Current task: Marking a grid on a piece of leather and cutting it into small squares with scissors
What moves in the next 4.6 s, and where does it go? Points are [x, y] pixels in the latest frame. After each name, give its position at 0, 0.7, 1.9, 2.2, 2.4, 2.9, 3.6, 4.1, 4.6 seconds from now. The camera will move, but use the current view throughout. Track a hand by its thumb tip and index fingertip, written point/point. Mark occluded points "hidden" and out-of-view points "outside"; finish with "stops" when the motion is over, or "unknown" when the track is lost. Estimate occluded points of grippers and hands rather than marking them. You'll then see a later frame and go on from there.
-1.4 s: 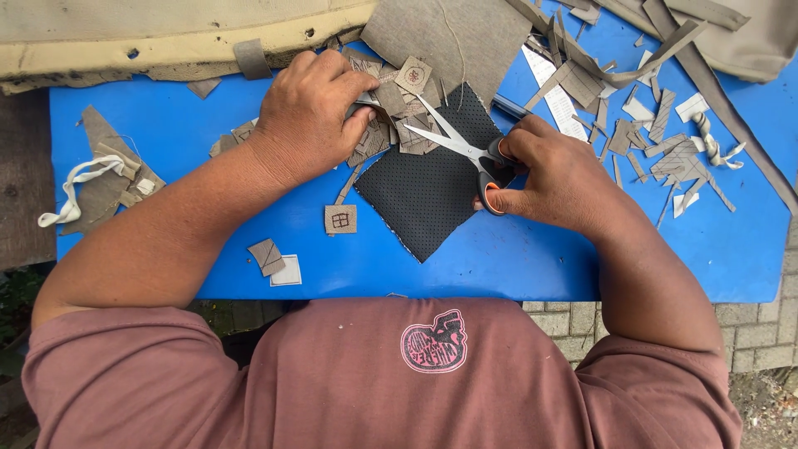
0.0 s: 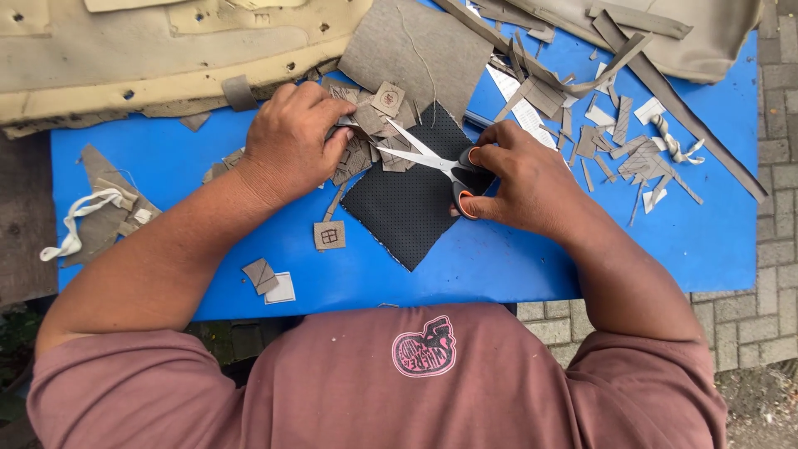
scissors with black and orange handles: [445, 166] [441, 169] [447, 160] [446, 160] [446, 162] [441, 157] [531, 94] [447, 147] [449, 149]
black perforated leather piece: [409, 200] [409, 200] [409, 200] [409, 200] [409, 200] [409, 200] [491, 157] stops
left hand: [346, 134]/[349, 110] [339, 143]/[342, 121] [340, 118]/[340, 103] [337, 112]/[338, 106] [331, 104]/[330, 99] [338, 108]/[323, 110] [315, 107]/[322, 97] [378, 179]/[386, 124] [377, 178]/[385, 124]
right hand: [464, 203]/[468, 161] [451, 208]/[464, 165] [454, 201]/[474, 156] [453, 199]/[472, 155] [453, 201]/[472, 155] [454, 193]/[469, 149] [538, 126]/[568, 89] [462, 177]/[479, 135] [462, 179]/[480, 137]

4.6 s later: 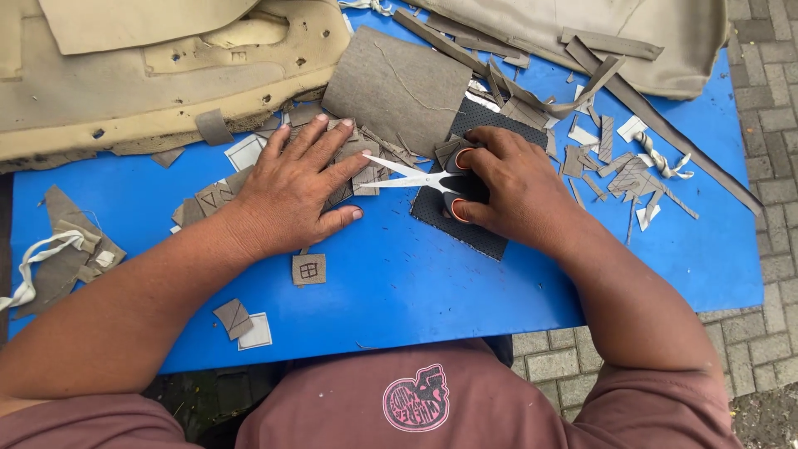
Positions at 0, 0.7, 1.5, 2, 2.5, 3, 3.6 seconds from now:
scissors with black and orange handles: [433, 180] [433, 179] [433, 174] [474, 175] [480, 184] [506, 136] [518, 115]
black perforated leather piece: [476, 185] [476, 185] [476, 185] [512, 186] [523, 188] [522, 195] [522, 195]
grey leather sheet with drawn grid: [397, 90] [397, 90] [397, 90] [397, 90] [407, 85] [401, 141] [408, 249]
bunch of small grey leather squares: [324, 160] [327, 143] [325, 142] [301, 128] [284, 121] stops
left hand: [360, 213]/[365, 158] [359, 209]/[365, 154] [356, 196]/[358, 147] [342, 172]/[320, 129] [386, 107]/[394, 100] [358, 117]/[368, 79] [382, 206]/[381, 217]
right hand: [448, 210]/[463, 166] [455, 208]/[463, 165] [451, 204]/[465, 165] [506, 201]/[507, 161] [502, 217]/[510, 176] [527, 165]/[548, 142] [536, 145]/[558, 139]

